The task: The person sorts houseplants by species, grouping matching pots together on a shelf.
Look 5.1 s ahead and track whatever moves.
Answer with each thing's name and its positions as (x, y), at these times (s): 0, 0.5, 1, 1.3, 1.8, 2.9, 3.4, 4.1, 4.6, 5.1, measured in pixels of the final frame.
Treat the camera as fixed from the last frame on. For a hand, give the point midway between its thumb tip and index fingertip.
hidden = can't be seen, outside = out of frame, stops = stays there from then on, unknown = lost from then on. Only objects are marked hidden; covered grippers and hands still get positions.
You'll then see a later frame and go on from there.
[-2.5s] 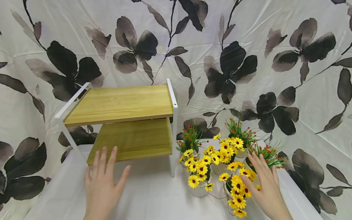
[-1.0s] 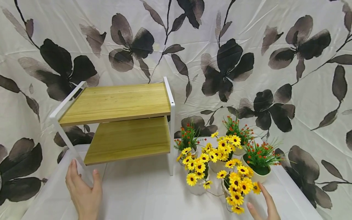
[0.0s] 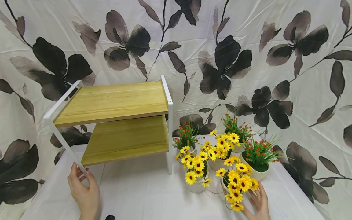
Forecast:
sunflowers in white pot with twine bow: (235, 183) (235, 183) (235, 183) (235, 183) (235, 183) (237, 179) (238, 171) (220, 143) (185, 118) (139, 94)
right hand: (245, 191) (237, 191) (233, 189) (231, 188) (230, 187) (234, 182) (230, 173) (210, 154) (181, 134) (140, 106)

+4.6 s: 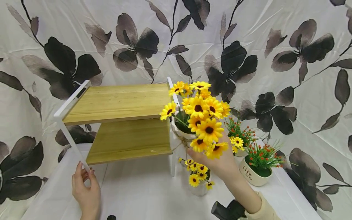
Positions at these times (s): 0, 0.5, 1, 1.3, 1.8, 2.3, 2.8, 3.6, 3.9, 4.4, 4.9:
sunflowers in white pot with twine bow: (194, 120) (151, 96) (116, 79) (98, 76) (82, 79) stops
right hand: (188, 136) (149, 107) (117, 91) (101, 87) (84, 91) (85, 90) (86, 90) (107, 101) (130, 113) (165, 133) (195, 151)

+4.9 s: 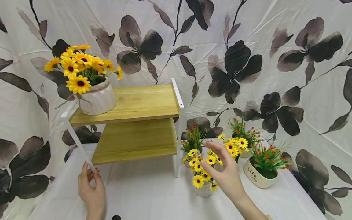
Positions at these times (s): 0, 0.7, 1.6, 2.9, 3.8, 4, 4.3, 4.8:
right hand: (198, 151) (214, 177) (208, 178) (202, 177) (202, 177) (202, 178) (204, 177) (204, 172)

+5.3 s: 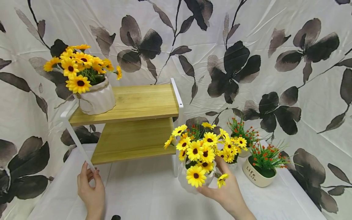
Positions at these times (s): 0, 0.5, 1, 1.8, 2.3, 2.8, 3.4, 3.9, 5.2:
sunflowers in white ribbed pot: (197, 158) (186, 146) (171, 122) (146, 90) (132, 77) (126, 74) stops
right hand: (198, 166) (188, 155) (173, 132) (148, 102) (134, 88) (128, 85) (126, 86) (130, 84) (174, 128)

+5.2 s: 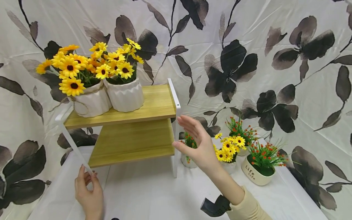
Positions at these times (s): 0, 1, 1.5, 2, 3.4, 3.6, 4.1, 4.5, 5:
sunflowers in white ribbed pot: (227, 154) (227, 154) (227, 154) (227, 154) (222, 155) (223, 156) (222, 155) (218, 153) (211, 148)
right hand: (172, 130) (217, 163) (227, 165) (228, 163) (222, 160) (223, 160) (223, 158) (223, 153) (216, 147)

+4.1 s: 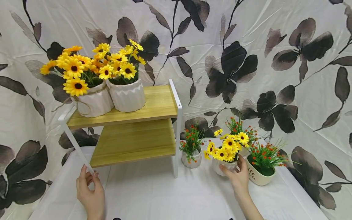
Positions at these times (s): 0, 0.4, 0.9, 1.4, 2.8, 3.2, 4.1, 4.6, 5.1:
sunflowers in white ribbed pot: (226, 153) (225, 147) (219, 141) (212, 129) (158, 75) (155, 71) (154, 75) stops
right hand: (224, 158) (223, 153) (216, 147) (209, 137) (161, 90) (157, 86) (155, 89) (156, 89) (162, 91)

